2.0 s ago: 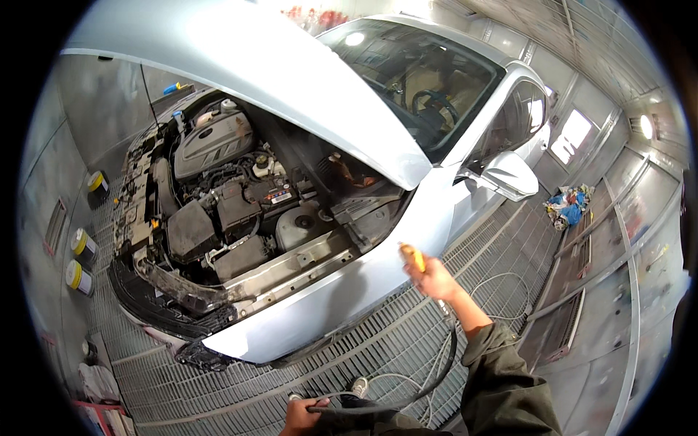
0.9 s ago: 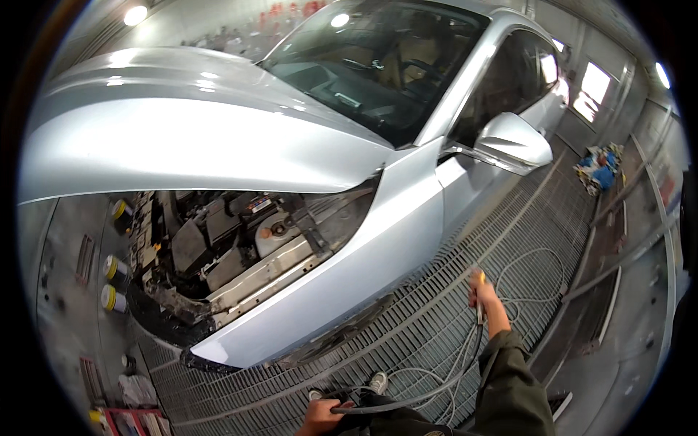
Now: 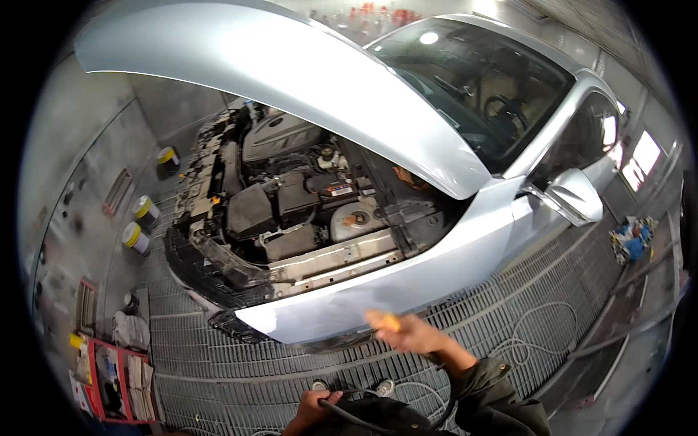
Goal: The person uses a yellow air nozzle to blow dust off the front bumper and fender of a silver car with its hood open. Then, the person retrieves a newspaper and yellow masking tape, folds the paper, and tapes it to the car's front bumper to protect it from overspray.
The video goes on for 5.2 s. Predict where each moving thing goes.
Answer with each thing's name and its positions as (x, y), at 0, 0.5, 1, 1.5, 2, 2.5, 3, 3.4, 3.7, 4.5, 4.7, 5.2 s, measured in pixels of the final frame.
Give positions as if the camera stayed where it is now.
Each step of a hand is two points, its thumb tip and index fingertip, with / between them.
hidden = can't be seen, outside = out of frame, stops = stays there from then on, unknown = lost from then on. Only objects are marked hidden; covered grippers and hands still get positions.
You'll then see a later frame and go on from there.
yellow air blow gun: (388, 322) (430, 348) (488, 274) (487, 298) (530, 290) (462, 345) (324, 364) (273, 325) (262, 332) (327, 392) (402, 365) (437, 397)
gray air hose: (376, 427) outside (409, 423) (431, 430) (444, 409) (389, 434) outside outside outside outside outside (354, 434)
left hand: (340, 395)/(327, 405) (341, 395)/(321, 401) (348, 398)/(329, 404) (367, 409)/(346, 411) (387, 409)/(368, 411) (368, 418)/(350, 423) outside outside outside outside outside outside
right hand: (386, 330)/(381, 323) (425, 353)/(423, 344) (482, 280)/(485, 280) (483, 304)/(482, 308) (522, 291)/(520, 296) (457, 353)/(453, 348) (324, 375)/(326, 356) (269, 338)/(285, 336) (260, 346)/(276, 345) (326, 400)/(330, 387) (387, 372)/(388, 374) (428, 389)/(422, 390)

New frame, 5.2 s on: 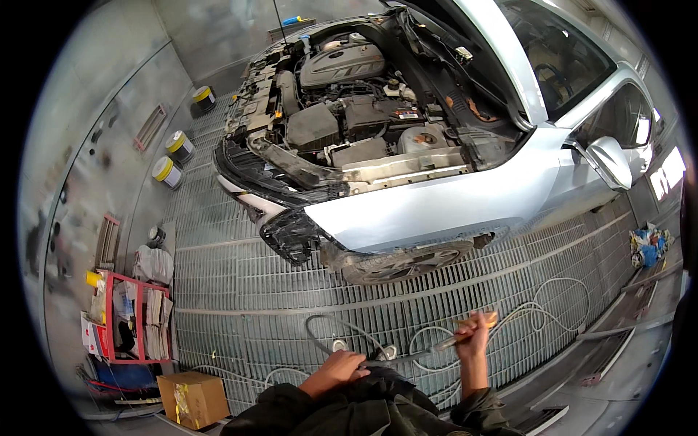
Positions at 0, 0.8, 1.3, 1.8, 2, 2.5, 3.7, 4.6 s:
yellow air blow gun: (485, 322) (333, 299) (515, 275) (503, 282) (500, 276) (564, 203) (569, 189) (547, 169)
gray air hose: (404, 358) (343, 364) (391, 334) (385, 314) (391, 307) (449, 286) (465, 270) (487, 301)
left hand: (367, 373)/(359, 366) (366, 372)/(359, 373) (359, 361)/(348, 355) (352, 328)/(338, 323) (379, 317)/(364, 314) (441, 308)/(428, 308) (447, 306)/(444, 302) (456, 309)/(454, 304)
right hand: (478, 312)/(472, 313) (336, 300)/(341, 315) (510, 266)/(498, 274) (500, 273)/(491, 278) (499, 268)/(490, 273) (562, 200)/(551, 209) (567, 184)/(555, 197) (542, 169)/(542, 193)

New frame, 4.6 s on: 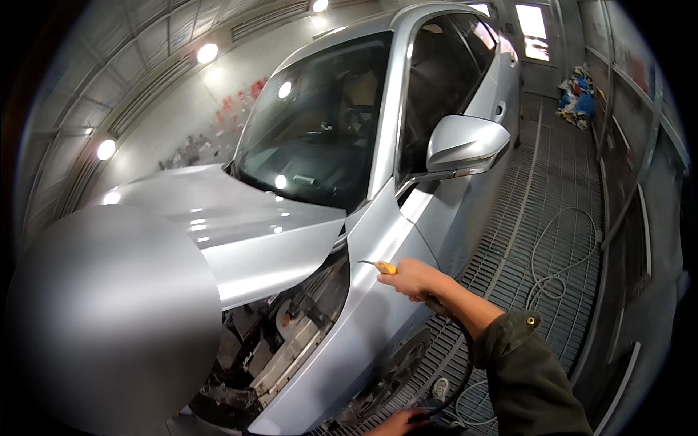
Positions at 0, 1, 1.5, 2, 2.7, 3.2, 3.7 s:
yellow air blow gun: (386, 268) (483, 435) hidden hidden hidden outside outside
gray air hose: (467, 371) outside outside hidden hidden outside outside
left hand: (422, 420)/(420, 414) outside outside unknown
right hand: (378, 279)/(403, 293) outside unknown

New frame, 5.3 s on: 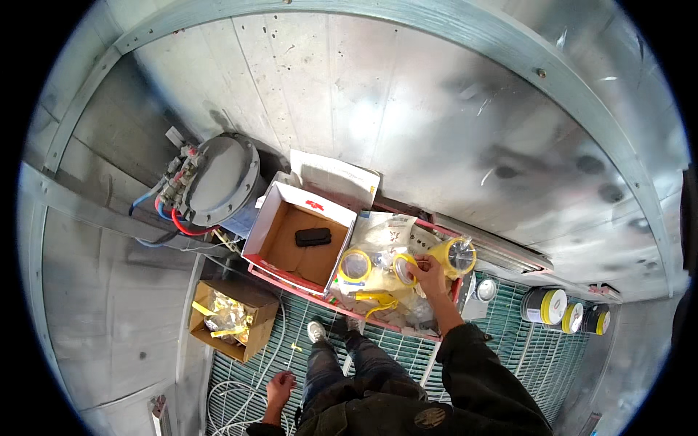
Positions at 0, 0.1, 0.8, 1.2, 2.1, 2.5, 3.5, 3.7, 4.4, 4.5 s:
yellow masking tape roll: (405, 268) (415, 280) hidden hidden hidden hidden hidden hidden hidden hidden
left hand: (291, 378)/(291, 374) (293, 371)/(294, 367) (328, 417)/(329, 413) outside/(354, 435) (378, 401)/(380, 400) (412, 306)/(405, 312) (388, 305)/(386, 306) (386, 303)/(386, 307) (378, 315)/(377, 319) (376, 322)/(372, 325)
right hand: (409, 264)/(413, 260) (417, 268)/(416, 262) (355, 344)/(362, 346) (394, 372)/(405, 368) (444, 371)/(453, 369) (492, 373)/(495, 376) (485, 366)/(488, 362) (482, 348)/(485, 349) (486, 349)/(485, 348) (480, 348)/(481, 350)

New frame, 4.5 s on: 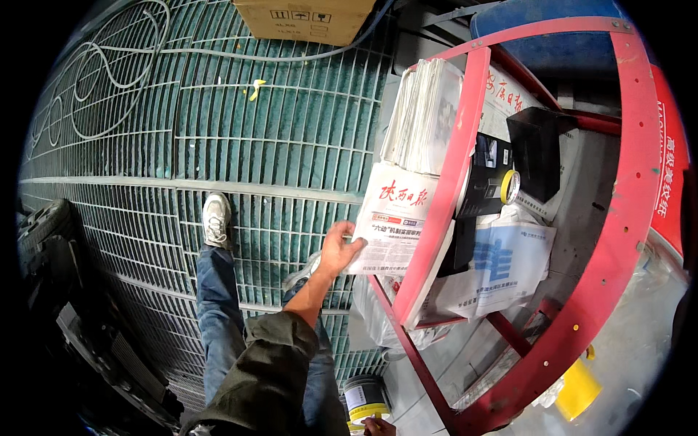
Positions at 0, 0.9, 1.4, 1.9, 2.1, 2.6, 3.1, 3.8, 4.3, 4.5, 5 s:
yellow masking tape roll: hidden (378, 324) (293, 345) (151, 352) (91, 350) hidden hidden hidden hidden hidden hidden
folded newspaper with red masthead: (395, 221) (363, 234) (316, 251) (92, 287) (41, 292) hidden hidden hidden hidden hidden hidden
left hand: (363, 240)/(354, 233) (334, 280)/(336, 274) (273, 327)/(274, 323) (134, 379)/(140, 365) unknown
right hand: (368, 419)/(363, 420) (360, 327)/(357, 318) (387, 265)/(404, 256) (139, 377)/(153, 343) (79, 349)/(92, 333) unknown

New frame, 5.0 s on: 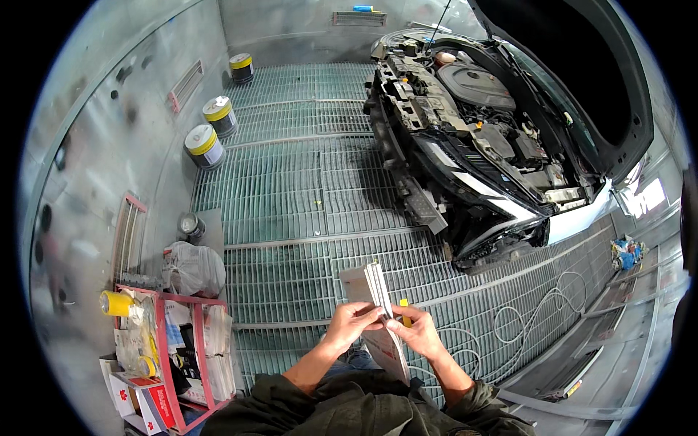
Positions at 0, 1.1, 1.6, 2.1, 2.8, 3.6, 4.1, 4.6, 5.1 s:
yellow masking tape roll: (406, 312) (394, 337) (383, 300) (374, 272) (408, 324) hidden hidden (409, 314) (409, 315)
folded newspaper with red masthead: (376, 311) (380, 309) (367, 301) (354, 272) (370, 333) (352, 291) (377, 297) (414, 307) (414, 303)
loose folded newspaper section: hidden (355, 295) (334, 303) (354, 300) (382, 296) stops
left hand: (378, 310)/(383, 308) (360, 315)/(365, 309) (334, 306)/(335, 303) (266, 323)/(274, 320) (289, 275)/(274, 243) (338, 287)/(331, 281) (363, 337)/(366, 333) (370, 335)/(367, 330) (372, 327)/(369, 326)
right hand: (386, 324)/(389, 308) (387, 316)/(381, 315) (369, 305)/(371, 309) (359, 268)/(356, 260) (400, 357)/(397, 346) outside (382, 323)/(375, 335) (392, 314)/(394, 324) (412, 312)/(410, 324)

